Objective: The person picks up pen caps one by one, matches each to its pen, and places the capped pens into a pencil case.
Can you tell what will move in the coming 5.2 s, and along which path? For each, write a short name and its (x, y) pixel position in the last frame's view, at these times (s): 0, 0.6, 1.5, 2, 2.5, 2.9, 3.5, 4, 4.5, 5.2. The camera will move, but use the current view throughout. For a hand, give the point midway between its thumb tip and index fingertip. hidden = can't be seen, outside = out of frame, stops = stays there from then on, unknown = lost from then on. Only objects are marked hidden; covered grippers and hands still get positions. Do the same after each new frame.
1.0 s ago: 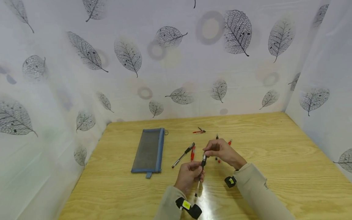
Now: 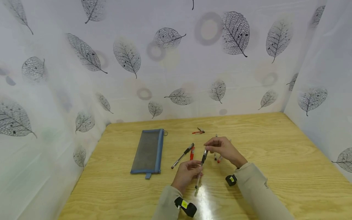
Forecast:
black gel pen: (215, 155) (215, 155) (215, 155) (215, 155) (215, 155) (215, 155) (215, 155) (217, 147) (216, 146) (215, 144)
left hand: (203, 165) (202, 167) (200, 168) (199, 164) (202, 158) (210, 150) (217, 148) stops
right hand: (205, 147) (202, 147) (200, 154) (201, 153) (209, 147) (228, 145) (250, 146) (253, 147) (251, 145) (234, 137)

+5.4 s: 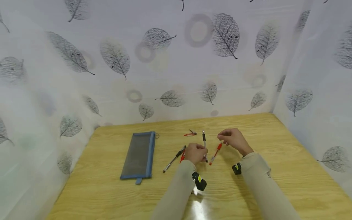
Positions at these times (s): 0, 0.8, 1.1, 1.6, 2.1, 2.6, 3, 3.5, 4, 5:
black gel pen: (205, 146) (198, 149) (196, 148) (195, 147) (192, 147) (190, 148) (191, 151) (191, 152) (193, 156) (193, 155)
clear pen cap with black clip: (193, 132) (193, 132) (193, 132) (192, 131) (193, 132) (193, 130) (197, 131) (202, 136) stops
left hand: (207, 150) (200, 154) (199, 155) (198, 155) (197, 155) (196, 156) (197, 156) (197, 158) (199, 161) (199, 161)
right hand: (218, 136) (198, 133) (195, 132) (195, 133) (196, 134) (197, 133) (199, 133) (205, 132) (207, 133) (201, 133)

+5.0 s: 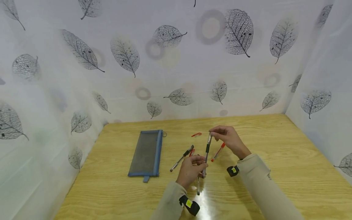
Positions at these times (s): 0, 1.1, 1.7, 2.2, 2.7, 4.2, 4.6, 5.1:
black gel pen: (206, 158) (210, 162) (210, 166) (211, 167) (214, 170) (208, 171) (207, 172) (206, 173)
clear pen cap with black clip: (210, 138) (210, 142) (210, 145) (210, 146) (211, 147) (207, 151) (206, 153) (205, 155)
right hand: (210, 133) (208, 138) (208, 139) (208, 140) (210, 142) (205, 144) (204, 148) (204, 150)

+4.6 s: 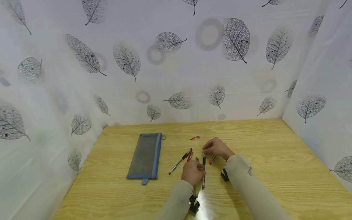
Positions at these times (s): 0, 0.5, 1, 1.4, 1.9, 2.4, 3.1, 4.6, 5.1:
red gel pen: (215, 157) (215, 157) (215, 157) (215, 157) (215, 157) (219, 153) (218, 153) (202, 153) (199, 154)
clear pen cap with black clip: (205, 156) (204, 158) (199, 156) stops
left hand: (205, 171) (204, 170) (205, 169) (209, 163) (214, 155) (218, 155) (217, 156) (204, 157) (201, 159)
right hand: (203, 151) (202, 153) (203, 153) (212, 146) (235, 143) (240, 144) (239, 144) (202, 137) (195, 138)

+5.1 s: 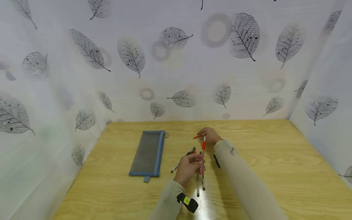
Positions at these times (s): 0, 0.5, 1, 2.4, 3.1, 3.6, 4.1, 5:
red gel pen: (202, 155) (200, 155) (200, 156) (202, 160) (202, 160) (203, 160) (204, 162) (206, 166)
clear pen cap with red clip: (198, 137) (199, 137) (200, 137) (209, 138) (208, 143) (207, 144) (208, 146) (209, 148)
left hand: (204, 159) (202, 159) (200, 159) (202, 163) (203, 163) (205, 163) (206, 165) (208, 166)
right hand: (198, 137) (203, 138) (203, 139) (212, 135) (208, 138) (208, 139) (208, 142) (208, 144)

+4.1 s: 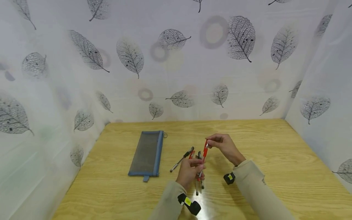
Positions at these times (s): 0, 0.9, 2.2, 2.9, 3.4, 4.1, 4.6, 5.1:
red gel pen: (203, 161) (204, 165) (210, 168) (212, 170) stops
clear pen cap with red clip: (206, 145) (207, 147) (210, 153) (211, 156) stops
left hand: (204, 164) (206, 165) (212, 171) (214, 171) (213, 169) (197, 156) (166, 145) (155, 151)
right hand: (206, 141) (207, 143) (210, 148) (210, 153) (210, 153) (212, 152) (217, 152) (219, 152)

